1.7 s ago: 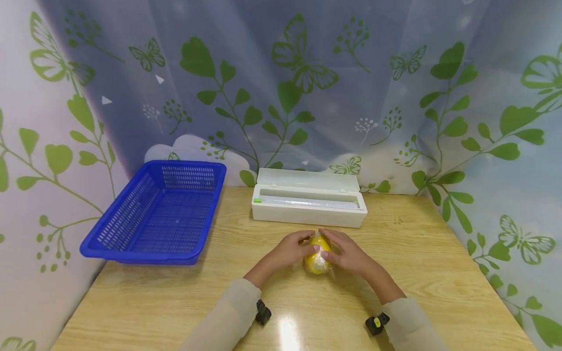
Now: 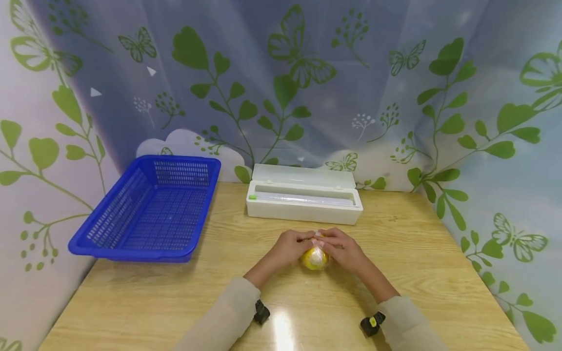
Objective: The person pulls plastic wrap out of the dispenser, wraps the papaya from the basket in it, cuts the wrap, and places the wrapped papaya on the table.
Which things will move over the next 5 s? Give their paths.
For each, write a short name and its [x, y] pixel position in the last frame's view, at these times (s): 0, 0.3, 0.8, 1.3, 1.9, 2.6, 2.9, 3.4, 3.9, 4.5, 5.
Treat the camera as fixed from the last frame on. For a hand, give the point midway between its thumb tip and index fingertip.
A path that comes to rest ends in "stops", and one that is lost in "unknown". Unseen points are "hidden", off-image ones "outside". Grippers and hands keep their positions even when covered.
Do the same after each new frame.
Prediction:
yellow papaya in plastic wrap: [314, 253] [314, 252] [315, 252] [314, 252] [307, 250] [309, 252] [304, 253] [302, 253] [300, 254] [300, 254] [302, 249]
left hand: [314, 234] [314, 233] [316, 232] [314, 232] [299, 234] [297, 246] [292, 245] [298, 241] [293, 244] [294, 247] [296, 241]
right hand: [315, 237] [314, 235] [316, 232] [316, 231] [312, 240] [311, 236] [302, 240] [301, 241] [304, 245] unknown

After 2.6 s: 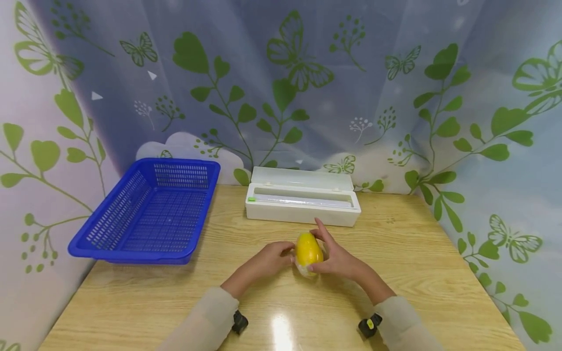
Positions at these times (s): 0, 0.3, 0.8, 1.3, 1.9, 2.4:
right hand: [310, 237] [301, 242] [299, 242] [303, 247] unknown

